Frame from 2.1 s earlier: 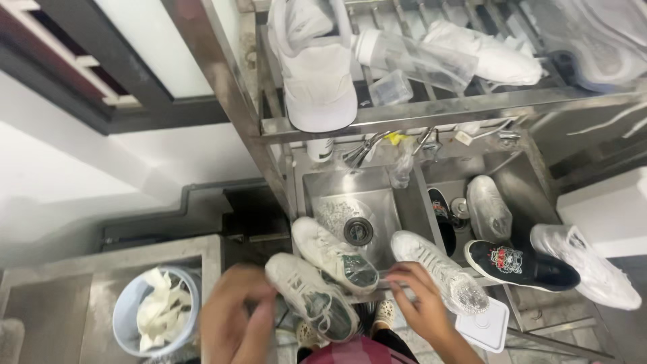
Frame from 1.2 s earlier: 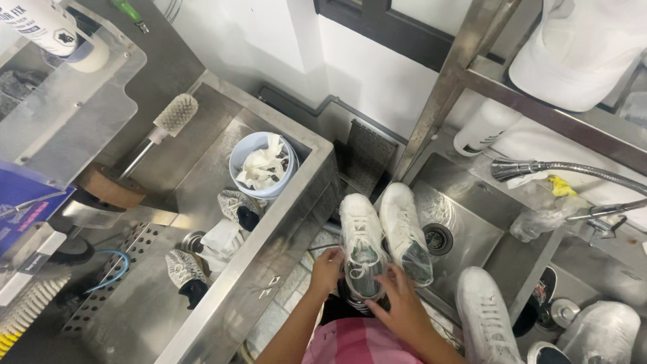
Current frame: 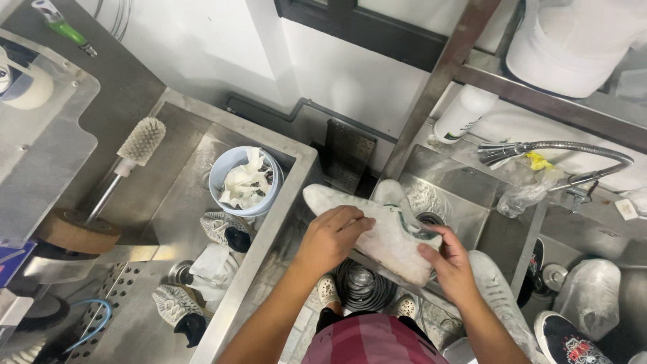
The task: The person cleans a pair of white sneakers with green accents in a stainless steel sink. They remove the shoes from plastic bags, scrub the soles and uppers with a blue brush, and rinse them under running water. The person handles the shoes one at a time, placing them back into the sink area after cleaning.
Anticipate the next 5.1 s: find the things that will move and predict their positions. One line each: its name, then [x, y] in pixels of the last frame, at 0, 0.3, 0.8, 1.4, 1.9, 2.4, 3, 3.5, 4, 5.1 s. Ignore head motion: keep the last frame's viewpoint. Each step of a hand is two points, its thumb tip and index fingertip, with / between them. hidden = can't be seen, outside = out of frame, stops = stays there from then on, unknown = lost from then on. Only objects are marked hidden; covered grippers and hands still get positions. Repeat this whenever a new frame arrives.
white sneaker with green accents: [376, 235] [382, 240] [406, 232] [402, 237] [406, 240] [396, 240] [403, 245] [404, 245] [408, 247] [402, 254]
clear plastic shoe wrap: [376, 235] [382, 240] [404, 234] [396, 242] [400, 246] [387, 248] [367, 233] [381, 256] [385, 261] [389, 272]
left hand: [357, 230]/[369, 221] [365, 214]/[367, 207] [370, 222]/[375, 211] [373, 202]/[371, 194] [382, 258]/[399, 224] [387, 232]/[391, 227] [319, 179]/[327, 182] [387, 231]/[386, 198] [385, 233]/[404, 210] [393, 228]/[388, 223]
right hand: [419, 249]/[422, 229] [416, 253]/[420, 230] [440, 240]/[445, 212] [398, 254]/[412, 223] [400, 255]/[425, 211] [392, 259]/[416, 214] [406, 265]/[425, 218] [414, 271]/[429, 219] [412, 272]/[427, 221] [414, 274]/[408, 217]

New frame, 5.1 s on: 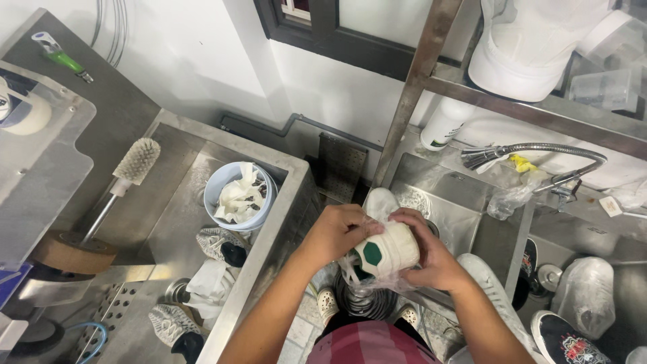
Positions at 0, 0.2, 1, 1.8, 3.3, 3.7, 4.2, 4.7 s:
white sneaker with green accents: [388, 253] [380, 229] [383, 220] [361, 243] [413, 216] [479, 184] [485, 212] [515, 237]
clear plastic shoe wrap: [376, 271] [379, 259] [357, 242] [337, 238] [365, 251] [288, 232] [231, 185] [248, 185]
left hand: [379, 228]/[376, 224] [369, 211]/[359, 212] [312, 198]/[321, 204] [318, 197]/[314, 194] [313, 253]/[316, 250] [238, 243]/[240, 243] [214, 203]/[210, 203] [256, 201]/[253, 199]
right hand: [403, 274]/[395, 219] [392, 249]/[398, 202] [420, 241]/[410, 222] [380, 249]/[377, 246] [482, 192]/[486, 186] [559, 204]/[555, 191] [562, 226]/[556, 211] [591, 271]/[590, 258]

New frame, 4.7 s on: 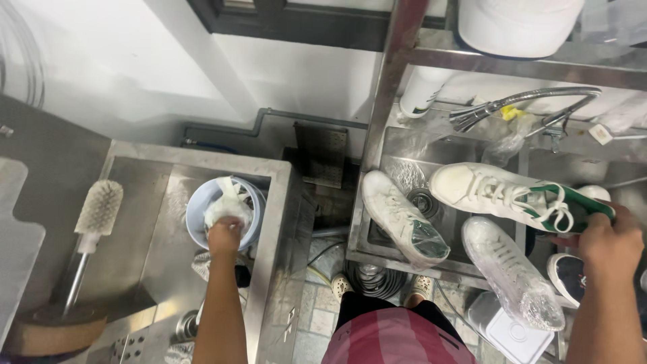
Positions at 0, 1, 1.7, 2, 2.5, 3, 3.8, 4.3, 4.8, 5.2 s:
white sneaker with green accents: [516, 198] [449, 157] [472, 162] [483, 168] [491, 170] [492, 175] [461, 160] [450, 163] [458, 163] [484, 169]
left hand: [242, 223]/[238, 221] [396, 187]/[395, 177] [428, 156]/[421, 132] [442, 148]/[430, 134] [438, 138]/[437, 146] [439, 144]/[431, 146] [411, 130]/[400, 117] [408, 131]/[403, 116] [420, 149]/[413, 143] [436, 154]/[434, 149]
right hand: [599, 219]/[594, 204] [494, 177]/[486, 176] [517, 188]/[515, 175] [529, 194]/[519, 185] [539, 194]/[537, 175] [541, 192]/[547, 169] [502, 172]/[506, 157] [474, 172]/[479, 155] [482, 165]/[493, 146] [516, 178]/[539, 146]

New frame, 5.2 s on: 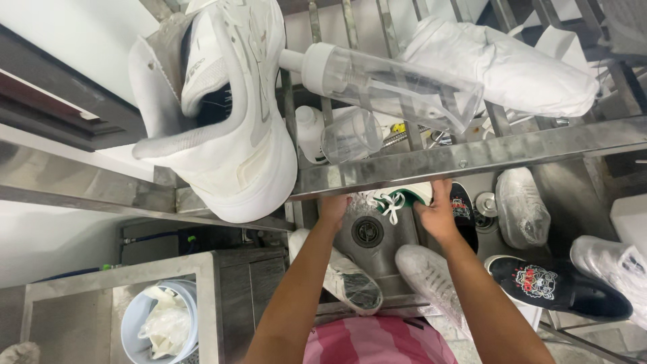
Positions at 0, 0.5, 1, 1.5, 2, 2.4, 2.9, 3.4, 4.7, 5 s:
white sneaker with green accents: [392, 197] [392, 196] [393, 200] [396, 195] [369, 195] [338, 193] [338, 195] [339, 204] [390, 196] [366, 204]
left hand: [348, 189]/[347, 183] [345, 187]/[346, 190] [339, 183]/[337, 181] [341, 184]/[344, 190] [318, 190]/[314, 182] [290, 184]/[276, 178] [292, 183]/[273, 178] [295, 177]/[279, 166] [334, 186]/[337, 185] [322, 200]/[312, 187]
right hand: [418, 204]/[426, 170] [422, 200]/[425, 183] [433, 200]/[424, 186] [427, 197]/[434, 181] [400, 184]/[400, 184] [348, 190]/[359, 178] [362, 177]/[365, 171] [350, 195]/[352, 186] [439, 187]/[436, 173] [405, 181]/[398, 183]

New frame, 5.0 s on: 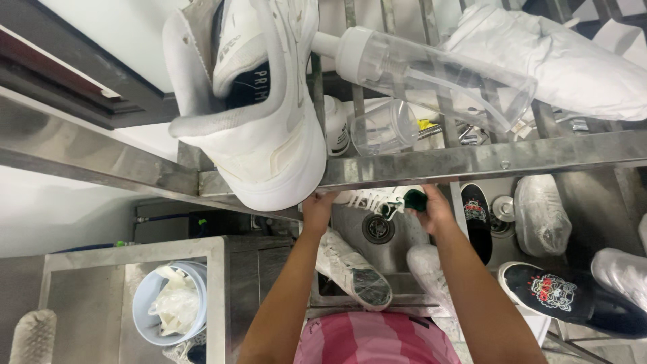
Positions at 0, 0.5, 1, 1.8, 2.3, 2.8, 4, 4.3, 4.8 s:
white sneaker with green accents: [380, 199] [348, 203] [346, 201] [385, 196] [392, 204] [421, 202] [548, 211] [495, 192] [488, 188]
white sneaker with green accents: [351, 270] [351, 270] [351, 270] [351, 270] [351, 270] [351, 270] [345, 266] [345, 267] [356, 256]
left hand: [336, 192]/[327, 179] [318, 166]/[311, 154] [314, 156]/[308, 144] [332, 176]/[332, 172] [337, 201]/[335, 190] [326, 281]/[316, 277] [333, 265]/[331, 270] [334, 262]/[339, 262] [342, 250]/[343, 245]
right hand: [422, 179]/[414, 181] [372, 190]/[369, 185] [368, 182]/[364, 177] [413, 196]/[419, 182] [433, 204]/[432, 203] [446, 209]/[468, 173] [584, 240]/[557, 252] [490, 209]/[470, 219] [456, 226]/[476, 230]

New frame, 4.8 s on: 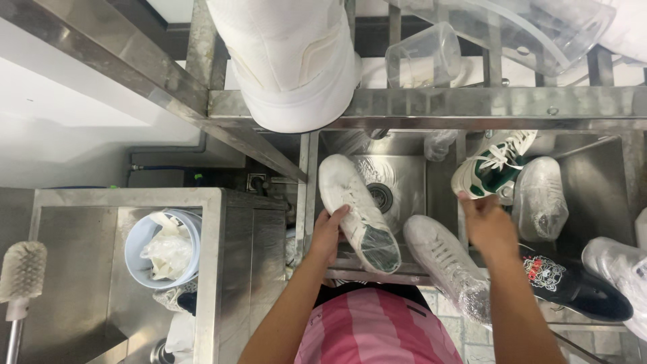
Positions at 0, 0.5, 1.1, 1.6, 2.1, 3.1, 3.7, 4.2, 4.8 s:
white sneaker with green accents: [358, 213] [374, 213] [389, 214] [406, 228] [413, 232] [373, 212] [372, 213] [391, 213] [385, 220]
left hand: [345, 206]/[346, 204] [378, 244]/[384, 227] [384, 225]/[385, 220] [379, 217]/[381, 216] [389, 231]/[387, 219] [369, 223]/[348, 249] [387, 245]/[369, 261] [361, 206]/[366, 208] [355, 193]/[354, 200]
right hand: [462, 193]/[481, 201] [400, 238]/[396, 215] [390, 253]/[420, 210] [394, 255]/[428, 213] [401, 259]/[432, 210] [375, 227]/[395, 188] [380, 213]/[403, 185] [386, 236]/[416, 191] [377, 242]/[398, 201]

